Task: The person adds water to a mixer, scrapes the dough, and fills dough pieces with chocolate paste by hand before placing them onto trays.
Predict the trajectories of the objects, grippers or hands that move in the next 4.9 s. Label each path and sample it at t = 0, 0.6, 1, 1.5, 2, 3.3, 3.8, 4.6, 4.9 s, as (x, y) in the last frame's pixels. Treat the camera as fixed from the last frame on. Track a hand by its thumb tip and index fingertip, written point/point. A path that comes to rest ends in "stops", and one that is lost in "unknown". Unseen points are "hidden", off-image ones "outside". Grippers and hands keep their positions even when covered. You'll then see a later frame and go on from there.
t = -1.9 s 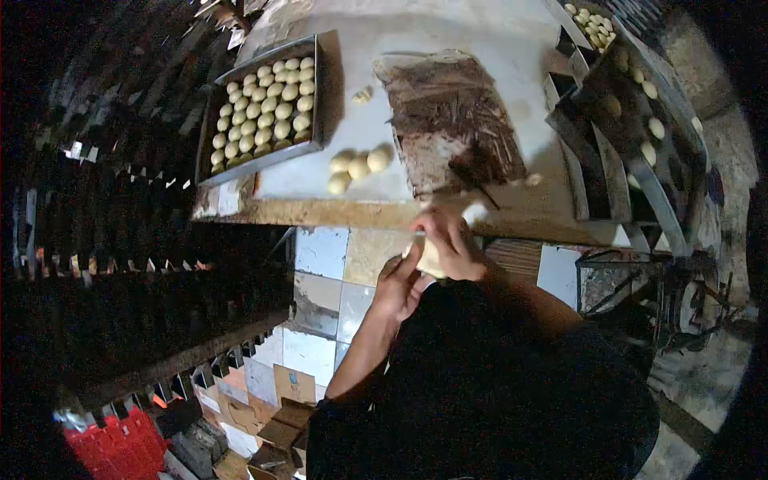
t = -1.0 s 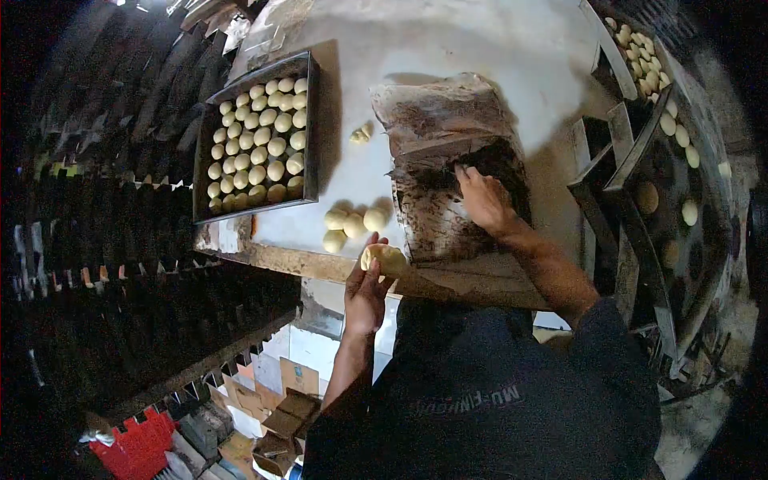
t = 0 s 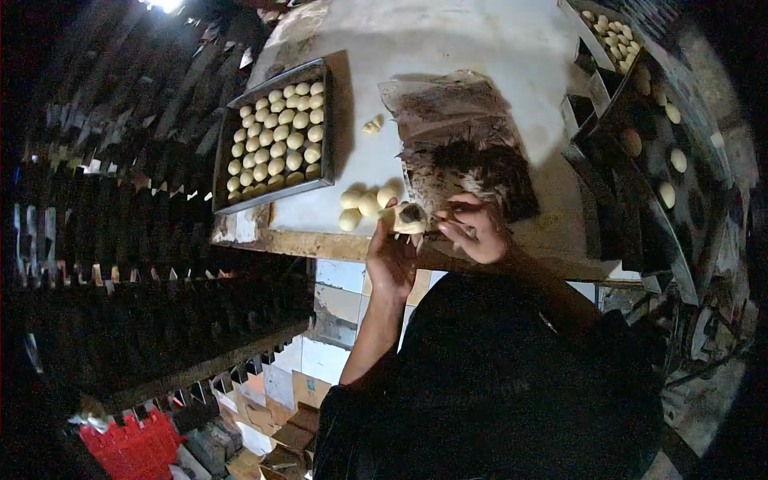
small dark spreading spoon: (454, 216) (488, 220) (488, 220) (488, 220) (488, 220) (488, 220) (488, 220) (478, 199) (477, 154)
pale dough ball: (409, 218) (347, 401) (367, 428) (532, 340) (664, 230) (645, 114) stops
pale dough ball: (672, 113) (672, 113) (672, 113) (672, 113) (672, 113) (639, 223) (394, 350) (396, 250) (388, 211)
left hand: (383, 219)/(395, 200) (346, 437)/(340, 398) (389, 445)/(347, 430) (585, 383)/(546, 323) (679, 234)/(667, 224) (663, 230)/(661, 201) (403, 393)/(399, 358) (377, 250)/(389, 237) (378, 210)/(385, 196)
right hand: (447, 228)/(442, 213) (353, 422)/(347, 402) (368, 454)/(361, 448) (565, 374)/(586, 366) (698, 250)/(705, 225) (687, 247)/(688, 199) (391, 360)/(390, 344) (487, 216)/(486, 204) (485, 160)/(483, 152)

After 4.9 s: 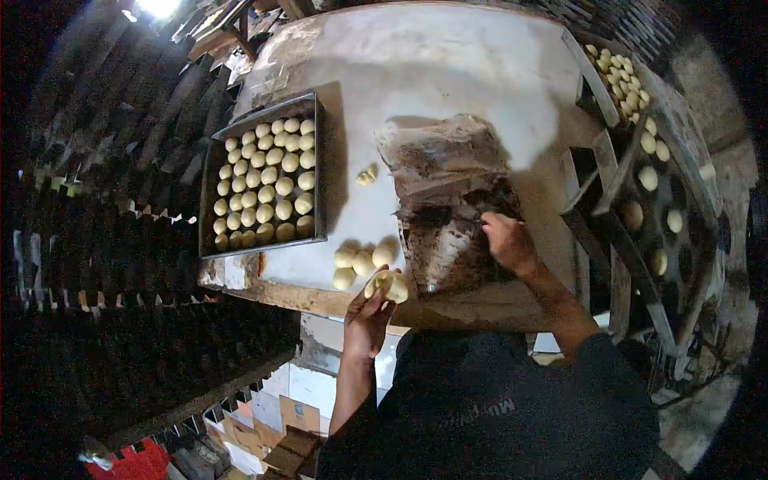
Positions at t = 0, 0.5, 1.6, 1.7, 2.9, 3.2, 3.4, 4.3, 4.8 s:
small dark spreading spoon: (478, 220) (475, 210) (452, 263) (462, 257) (482, 281) stops
pale dough ball: (388, 287) (404, 267) (434, 262) (422, 268) (377, 470) (440, 452) (504, 430) (669, 311) (689, 257)
left hand: (380, 292)/(385, 271) (399, 267)/(402, 251) (415, 263)/(431, 256) (401, 270)/(416, 260) outside outside/(454, 460) (508, 473)/(523, 445) (683, 318)/(689, 302) (684, 261)/(689, 243)
right hand: (486, 226)/(484, 217) (484, 218)/(479, 209) (466, 277)/(457, 258) (477, 284)/(470, 267) outside outside (537, 458)/(546, 445) (708, 307)/(710, 292) (696, 216)/(702, 196)

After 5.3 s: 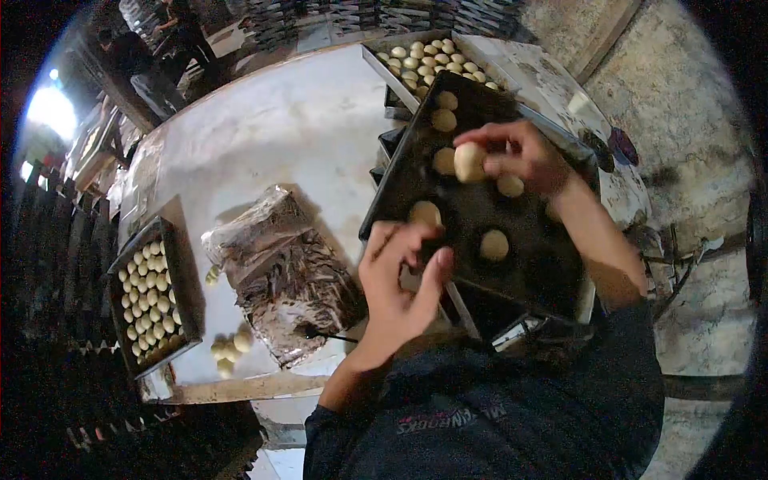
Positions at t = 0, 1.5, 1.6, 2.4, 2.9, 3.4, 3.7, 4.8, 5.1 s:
small dark spreading spoon: (328, 335) (314, 320) (297, 321) (291, 269) (286, 269) (280, 301) (302, 319) (329, 338) (329, 338)
pale dough ball: (469, 162) (256, 423) (246, 410) (235, 362) (231, 369) (242, 326) (260, 346) outside outside
left hand: (450, 258)/(441, 232) (241, 431)/(251, 415) (232, 418)/(242, 402) (223, 366)/(230, 351) (219, 372)/(223, 356) (226, 332)/(234, 317) (241, 352)/(252, 340) outside outside
right hand: (486, 175)/(466, 146) (319, 334)/(316, 325) (301, 330)/(297, 321) (288, 269)/(283, 258) (284, 276)/(278, 268) (280, 310)/(271, 301) (316, 338)/(297, 326) outside outside

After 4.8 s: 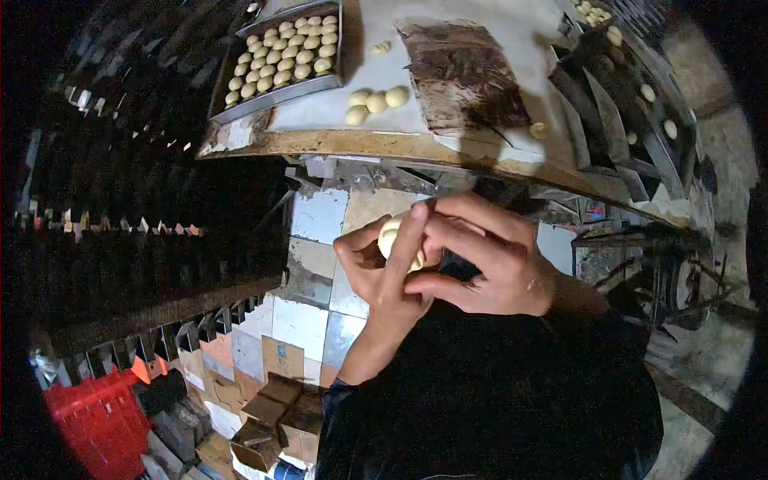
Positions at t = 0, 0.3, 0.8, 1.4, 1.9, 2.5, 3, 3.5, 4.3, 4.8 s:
small dark spreading spoon: (492, 130) (492, 130) (492, 130) (492, 130) (492, 130) (492, 130) (492, 130) (490, 125) (459, 67) (457, 88)
pale dough ball: (400, 242) (512, 226) (662, 176) (669, 142) stops
pale dough ball: (614, 38) (614, 38) (614, 38) (614, 38) (615, 39) (654, 73) (614, 113) (443, 200) (409, 88) (450, 79)
left hand: (438, 244)/(415, 205) (506, 234)/(532, 216) (700, 198)/(695, 166) (672, 156)/(671, 139) (621, 89)/(628, 75) (661, 76)/(657, 62) (637, 111)/(632, 112) (432, 189)/(447, 185) (395, 66)/(403, 69) (434, 59)/(446, 63)
right hand: (424, 266)/(423, 227) (554, 228)/(566, 195) (681, 186)/(683, 162) (678, 141)/(675, 135) (618, 38)/(632, 40) (670, 82)/(673, 59) (636, 99)/(627, 95) (504, 140)/(506, 126) (472, 64)/(464, 58) (479, 90)/(468, 69)

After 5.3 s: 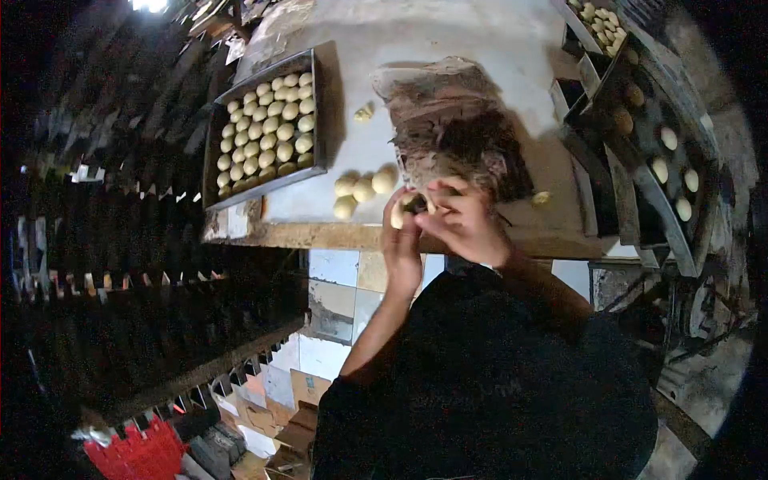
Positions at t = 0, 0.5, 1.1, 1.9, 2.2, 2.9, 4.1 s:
pale dough ball: (410, 208) (353, 402) (598, 378) (689, 212) (699, 110) hidden (673, 112)
pale dough ball: (631, 56) (631, 56) (631, 56) (631, 56) (631, 56) (642, 57) (454, 321)
left hand: (410, 213)/(402, 190) (361, 427)/(357, 391) (580, 408)/(602, 380) (683, 228)/(679, 213) (695, 168)/(693, 143) (683, 148)/(681, 133) (436, 322)/(454, 314)
right hand: (424, 220)/(421, 203) (369, 405)/(366, 377) (607, 382)/(624, 361) (717, 232)/(720, 214) (705, 106)/(701, 101) (640, 55)/(644, 41) (465, 294)/(449, 294)

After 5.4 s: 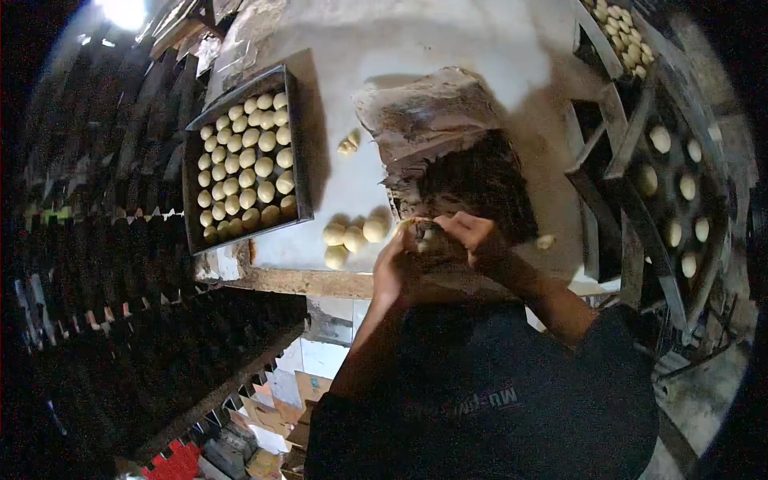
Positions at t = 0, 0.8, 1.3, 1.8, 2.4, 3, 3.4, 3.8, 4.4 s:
small dark spreading spoon: (434, 227) (480, 250) stops
pale dough ball: (419, 234) (364, 370) (382, 467) (582, 429) (711, 350) (709, 303) (715, 285) (709, 189) hidden
left hand: (395, 232)/(409, 222) (380, 385)/(352, 349) outside/(379, 473) (557, 453)/(583, 417) (711, 372)/(713, 350) (723, 300)/(721, 297) (705, 298)/(708, 277) (694, 302)/(707, 280) (339, 263)/(329, 262)
right hand: (456, 236)/(440, 221) (376, 389)/(377, 375) (395, 479)/(394, 460) (593, 435)/(613, 430) (716, 355)/(724, 345) (720, 321)/(727, 304) (733, 292)/(732, 279) (701, 205)/(707, 180) (674, 286)/(675, 268)

